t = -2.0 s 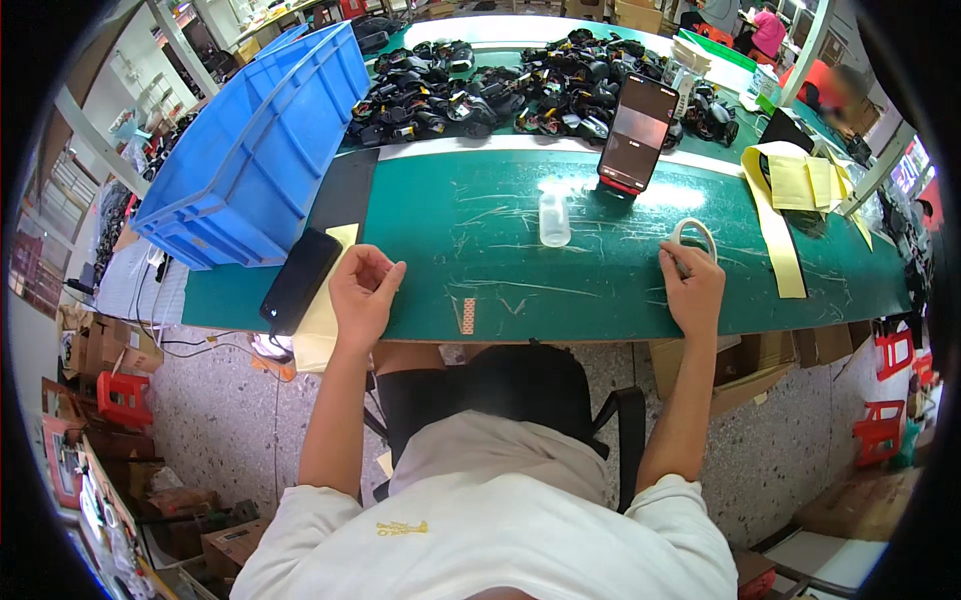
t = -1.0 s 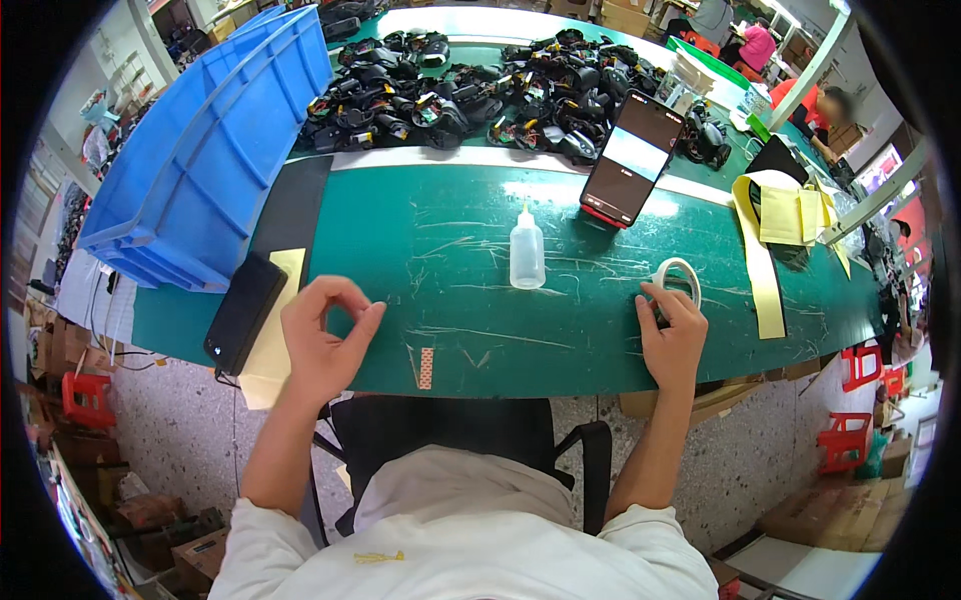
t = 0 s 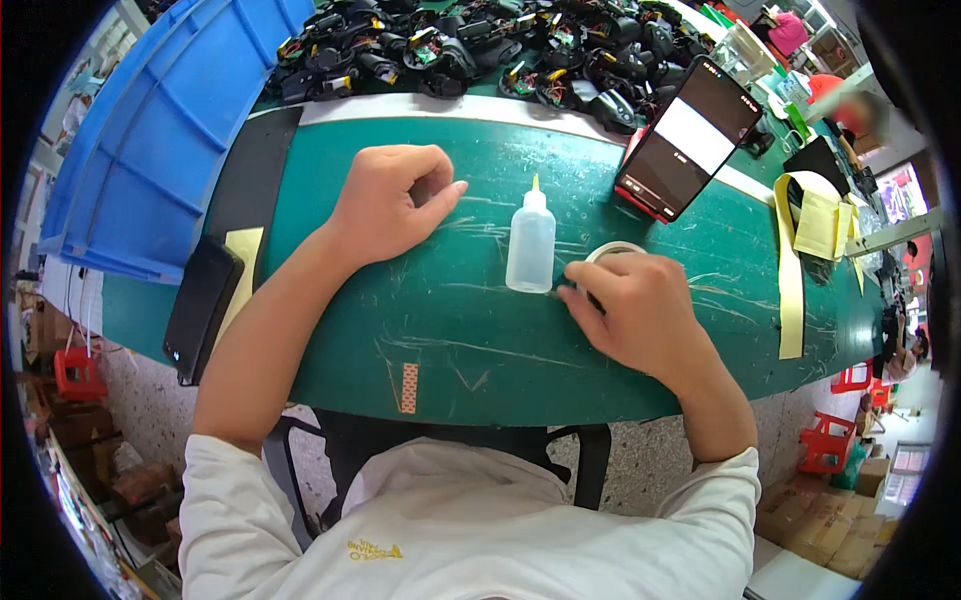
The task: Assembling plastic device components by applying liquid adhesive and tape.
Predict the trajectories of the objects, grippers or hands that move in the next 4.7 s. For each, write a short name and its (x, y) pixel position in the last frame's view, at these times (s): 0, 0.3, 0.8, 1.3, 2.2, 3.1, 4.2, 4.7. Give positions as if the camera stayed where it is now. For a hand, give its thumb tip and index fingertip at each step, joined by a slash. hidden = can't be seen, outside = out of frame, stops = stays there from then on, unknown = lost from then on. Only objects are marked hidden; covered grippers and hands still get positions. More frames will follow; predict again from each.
roll of white masking tape: (617, 268) (629, 275) (648, 286) stops
black plastic device with two-part shell: hidden hidden hidden hidden hidden (361, 251) (390, 220) (413, 190)
bunch of black plastic device shells: (458, 48) (458, 48) (468, 51) (488, 53) (458, 112) (464, 135) stops
left hand: (457, 187)/(437, 189) (457, 150)/(445, 142) (514, 27)/outside (540, 35)/(529, 21) (459, 154)/(466, 116) (441, 185)/(454, 135) (390, 253)/(366, 193) (396, 145)/(412, 117)
right hand: (577, 291)/(591, 290) (594, 266)/(601, 268) (575, 273)/(572, 270) (575, 282)/(571, 278) (593, 248)/(593, 246) (622, 222)/(626, 223) (617, 233)/(621, 233) (612, 226)/(622, 202)

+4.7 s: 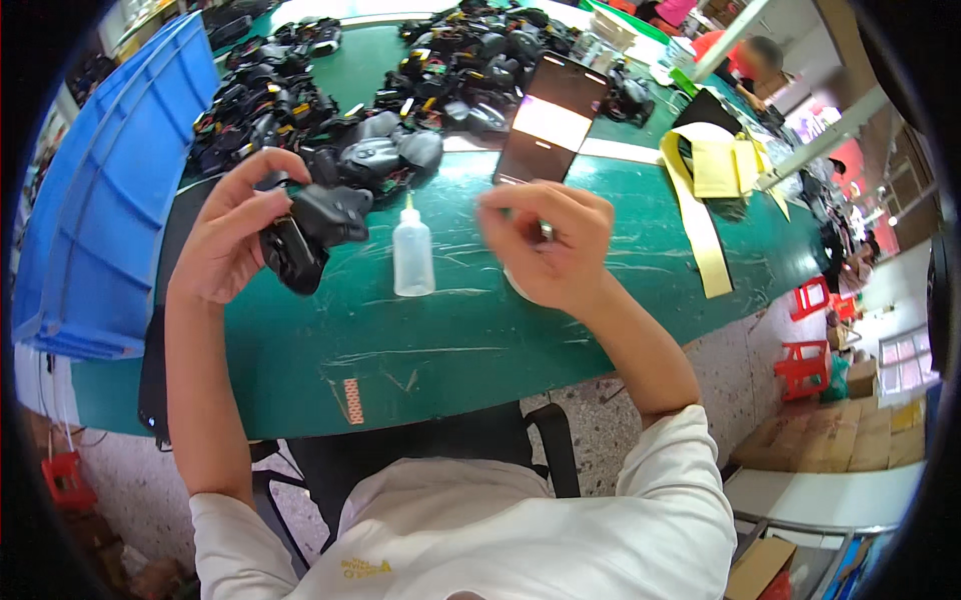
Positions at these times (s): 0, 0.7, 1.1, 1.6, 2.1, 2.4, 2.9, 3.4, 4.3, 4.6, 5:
translucent glue bottle with yellow nozzle: (413, 256) (413, 256) (413, 256) (413, 256) (413, 256) (433, 258) (486, 198) (444, 255) (425, 283) (412, 283) (412, 273)
black plastic device with two-part shell: (312, 229) (402, 228) (399, 246) (409, 250) (392, 265) (300, 226) (379, 290) (374, 300) (361, 298) stops
left hand: (291, 195)/(301, 170) (402, 246)/(394, 180) (371, 211)/(418, 208) (388, 262)/(402, 196) (398, 302)/(401, 211) (285, 183)/(318, 144) (361, 247)/(394, 235) (359, 262)/(394, 253) (346, 262)/(382, 259) stops
right hand: (479, 216)/(479, 194) (423, 276)/(416, 208) (402, 321)/(399, 263) (442, 232)/(431, 193) (441, 251)/(430, 223) (458, 263)/(417, 253) (516, 206)/(535, 145) (464, 275)/(500, 193) (439, 327)/(474, 238) (427, 303)/(463, 237) (426, 295)/(466, 227)

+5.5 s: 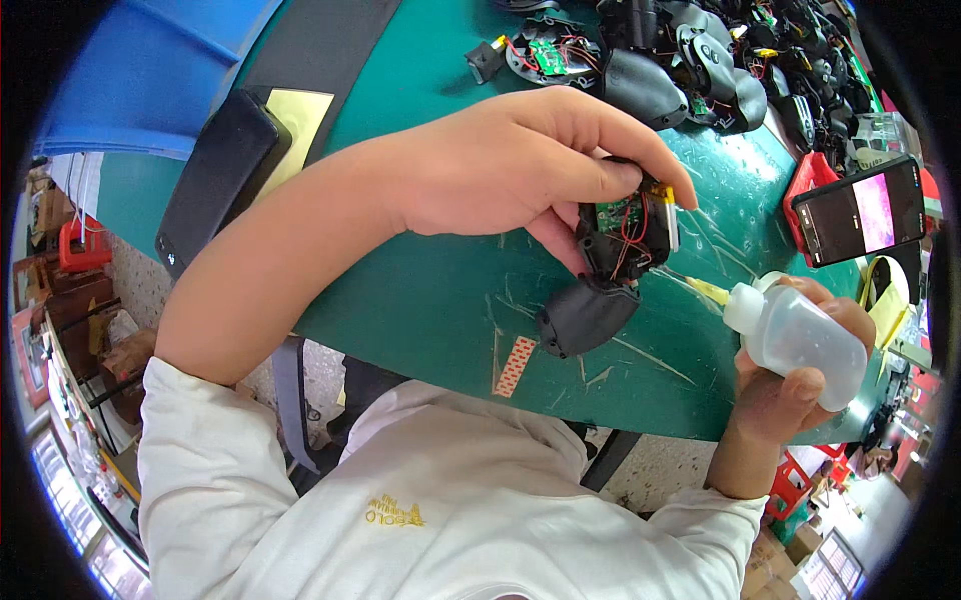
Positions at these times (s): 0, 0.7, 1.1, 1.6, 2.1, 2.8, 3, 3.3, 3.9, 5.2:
translucent glue bottle with yellow nozzle: (799, 342) (808, 332) (794, 318) (801, 341) (762, 267) (745, 305) (739, 317) (729, 337) stops
black plastic device with two-part shell: (620, 243) (617, 233) (615, 235) (615, 232) (605, 175) (709, 431) (656, 545) outside outside outside
left hand: (630, 188)/(682, 209) (631, 163)/(684, 169) (624, 169)/(666, 185) (631, 172)/(666, 198) (617, 119)/(649, 137) (764, 376)/(807, 333) (692, 561)/(755, 497) outside outside outside
right hand: (798, 384)/(826, 291) (805, 354)/(834, 282) (790, 345)/(825, 271) (801, 381)/(831, 296) (751, 257)/(804, 235) (658, 474)/(695, 499) (602, 532)/(651, 584) outside outside outside

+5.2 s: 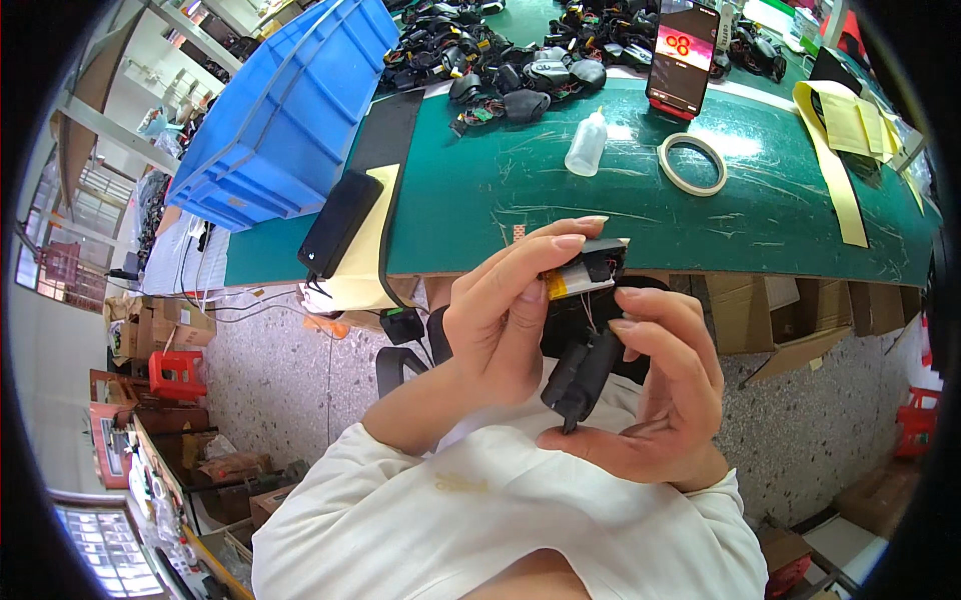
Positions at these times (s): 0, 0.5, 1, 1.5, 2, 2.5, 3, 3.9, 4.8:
black plastic device with two-part shell: (584, 307) (601, 330) (602, 336) (606, 334) (608, 325) (605, 309) (597, 308) (576, 326) (542, 301)
left hand: (528, 293)/(564, 233) (550, 329)/(580, 289) (555, 334)/(558, 288) (560, 351)/(577, 300) (553, 334)/(607, 292) (540, 293)/(583, 257) (541, 296)/(582, 260) (592, 360)/(587, 284) (525, 304)/(527, 235)
right hand: (543, 434)/(619, 323) (550, 406)/(664, 323) (548, 412)/(664, 345) (557, 386)/(654, 350) (549, 398)/(665, 310) (553, 379)/(652, 285) (568, 394)/(646, 273) (565, 368)/(633, 281) (522, 336)/(583, 328)

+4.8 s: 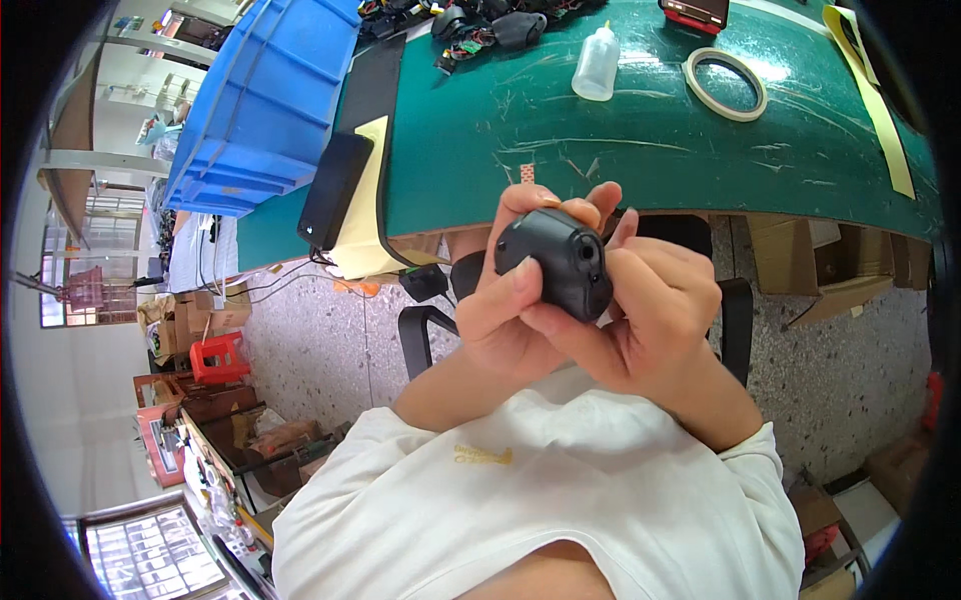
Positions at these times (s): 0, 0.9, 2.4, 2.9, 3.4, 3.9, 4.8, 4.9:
roll of white masking tape: (725, 84) (700, 55) (570, 2) outside outside outside outside outside
black plastic device with two-part shell: (554, 264) (539, 55) (529, 54) (504, 55) (499, 67) (536, 82) (546, 69) (539, 64)
left hand: (531, 272)/(529, 182) (519, 21)/(543, 31) (556, 42)/(533, 42) (512, 25)/(520, 30) (505, 34)/(540, 50) (597, 133)/(555, 45) (541, 37)/(584, 38) (540, 36)/(576, 37)
right hand: (533, 308)/(609, 293) (721, 109)/(734, 99) (635, 71)/(630, 63) (614, 62)/(568, 44) (597, 86)/(558, 66) (604, 106)/(561, 78) (629, 73)/(562, 38) (634, 75)/(567, 42)

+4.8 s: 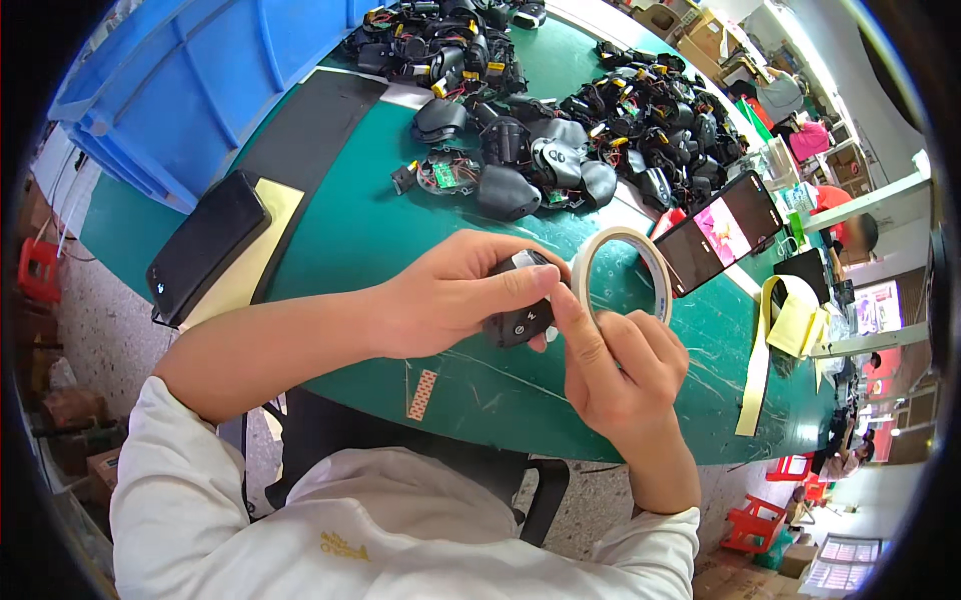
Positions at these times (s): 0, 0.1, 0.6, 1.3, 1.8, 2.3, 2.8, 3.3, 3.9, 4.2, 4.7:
roll of white masking tape: (622, 286) (619, 289) (616, 292) (624, 285) (625, 275) (614, 274) (604, 297) (620, 287) (614, 299) (584, 298) (590, 290)
black plastic device with two-part shell: (520, 298) (518, 290) (505, 272) (507, 269) (500, 264) (494, 257) (496, 310) (524, 289) (506, 288) (502, 289) (497, 279)
left hand: (546, 273)/(576, 281) (546, 272)/(571, 279) (544, 295)/(555, 271) (522, 244)/(552, 245) (544, 264)/(545, 244) (531, 280)/(519, 237) (514, 194)/(538, 294) (537, 262)/(563, 266) (530, 279)/(547, 264) (519, 362)/(532, 256) (522, 269)/(533, 241)
right hand: (586, 332)/(562, 284) (589, 336)/(563, 290) (589, 335)/(563, 296) (595, 330)/(577, 294) (598, 320)/(581, 283) (582, 313)/(562, 277) (558, 333)/(548, 309) (582, 317)/(575, 282) (572, 329)/(565, 291) (534, 329)/(535, 301) (534, 320)/(539, 274)

